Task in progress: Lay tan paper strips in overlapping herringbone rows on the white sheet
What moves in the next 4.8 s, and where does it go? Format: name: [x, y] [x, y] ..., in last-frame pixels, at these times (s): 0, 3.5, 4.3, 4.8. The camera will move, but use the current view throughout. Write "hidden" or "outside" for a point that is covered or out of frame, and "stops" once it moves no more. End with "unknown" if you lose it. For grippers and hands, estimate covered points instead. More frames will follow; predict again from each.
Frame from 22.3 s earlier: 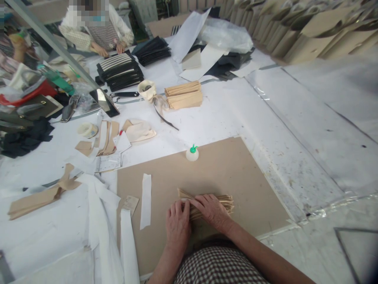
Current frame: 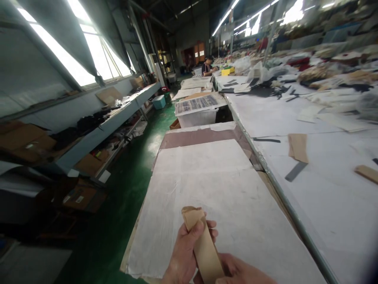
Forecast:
bundle of tan paper strips: [204, 246] hidden hidden [158, 212]

